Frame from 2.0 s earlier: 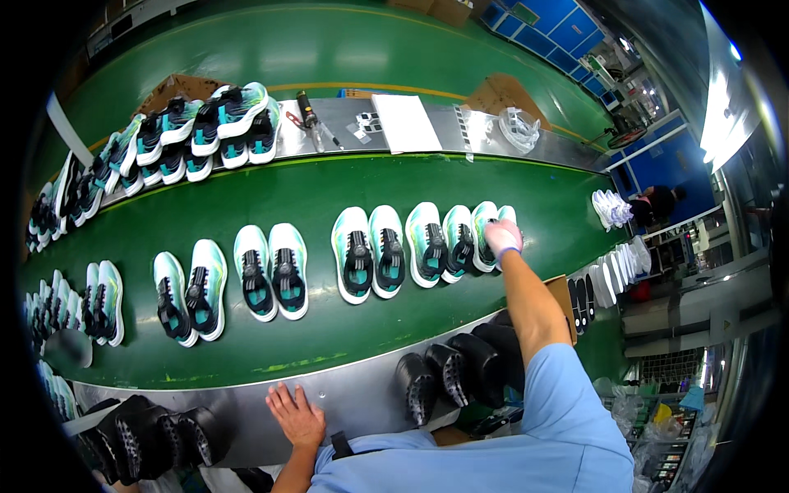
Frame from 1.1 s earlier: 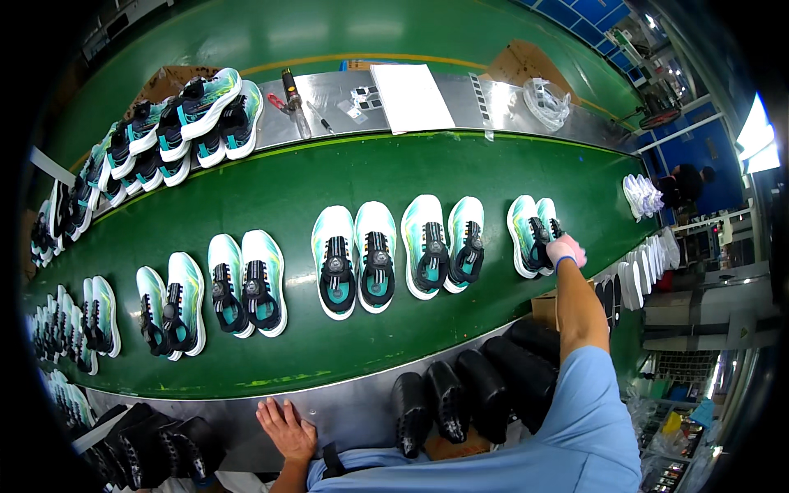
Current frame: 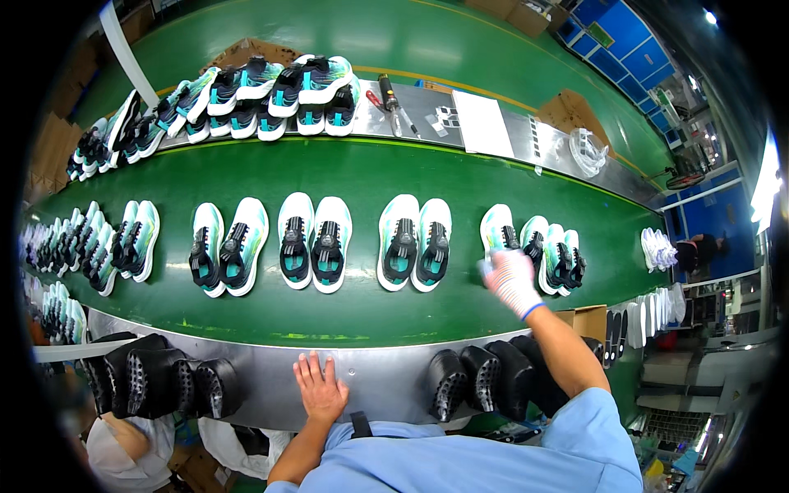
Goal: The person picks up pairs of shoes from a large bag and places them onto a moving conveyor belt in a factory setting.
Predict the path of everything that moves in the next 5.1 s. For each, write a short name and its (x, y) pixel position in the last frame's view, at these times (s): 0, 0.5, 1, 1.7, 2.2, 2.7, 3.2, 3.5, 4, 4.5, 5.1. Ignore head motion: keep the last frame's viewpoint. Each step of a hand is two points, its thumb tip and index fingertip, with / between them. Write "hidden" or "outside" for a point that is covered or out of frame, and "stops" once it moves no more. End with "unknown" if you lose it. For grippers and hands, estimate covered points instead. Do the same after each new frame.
pair of white and teal sneakers: (514, 244) (510, 250) (510, 250) (510, 250) (510, 250) (510, 250) (510, 250) (510, 250) (499, 249) (488, 244) (474, 247)
pair of white and teal sneakers: (314, 242) (314, 242) (314, 242) (314, 242) (314, 242) (299, 239) (278, 242) stops
pair of white and teal sneakers: (229, 248) (229, 248) (229, 248) (229, 248) (216, 245) (200, 247) stops
left hand: (339, 382)/(329, 359) (348, 379)/(337, 355) (327, 347)/(323, 328) (258, 276)/(255, 266) (222, 284)/(217, 271) (308, 287)/(297, 266) (339, 308)/(336, 292) (397, 346)/(395, 335) (356, 377)/(348, 374) stops
right hand: (485, 268)/(491, 260) (402, 284)/(417, 270) (408, 284)/(422, 267) (415, 287)/(428, 266) (386, 325)/(398, 308) (364, 360)/(373, 347) (344, 442)/(347, 420) (436, 407)/(433, 397) (515, 260)/(520, 260) (516, 258)/(517, 251) (566, 257)/(572, 255)

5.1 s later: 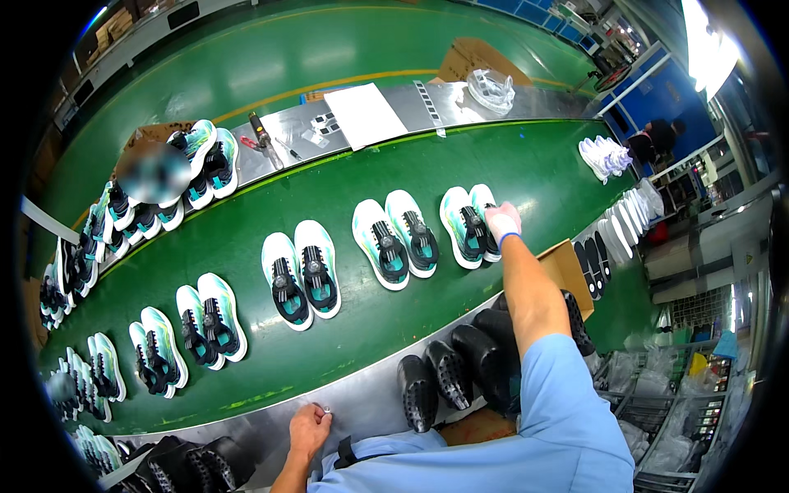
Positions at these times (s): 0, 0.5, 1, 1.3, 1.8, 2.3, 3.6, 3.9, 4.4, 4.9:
pair of white and teal sneakers: (472, 224) (463, 226) (466, 217) (478, 203) (462, 227) stops
pair of white and teal sneakers: (394, 239) (394, 239) (394, 239) (394, 239) (394, 239) (378, 244) (338, 298) stops
pair of white and teal sneakers: (301, 274) (301, 274) (301, 274) (301, 274) (301, 274) (275, 289) (245, 332) stops
left hand: (328, 417)/(320, 417) (327, 417)/(320, 420) (328, 414)/(322, 419) (330, 415)/(323, 419) (312, 371)/(305, 366) (275, 330)/(269, 323) (327, 429)/(322, 430) (324, 421)/(316, 419) stops
right hand: (486, 210)/(494, 204) (470, 239)/(483, 207) (485, 218)/(482, 198) (497, 207)/(497, 184) (471, 201)/(470, 197) (386, 279)/(399, 272) (286, 397)/(299, 383) (333, 452)/(338, 440) (353, 453)/(360, 443) (387, 419)/(383, 422)

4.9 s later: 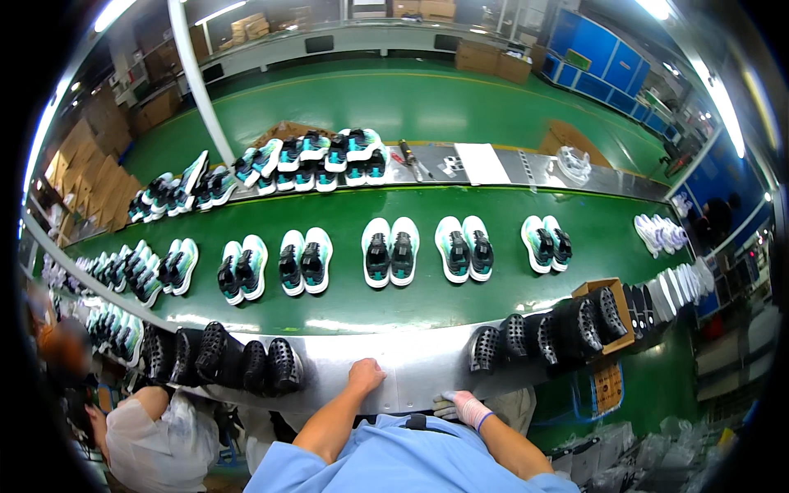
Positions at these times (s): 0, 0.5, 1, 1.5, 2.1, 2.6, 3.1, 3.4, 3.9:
left hand: (382, 374)/(377, 372) (395, 382)/(379, 372) (397, 381)/(380, 371) (396, 381)/(380, 370) (395, 381)/(382, 369) (396, 382)/(380, 370) (393, 385)/(374, 374) (391, 386)/(373, 376) (378, 388)/(361, 379)
right hand: (440, 394)/(433, 400) (445, 397)/(439, 404) (447, 396)/(443, 402) (448, 397)/(444, 405) (448, 397)/(444, 404) (447, 398)/(444, 406) (441, 400)/(437, 409) (438, 402)/(433, 410) (428, 403)/(423, 411)

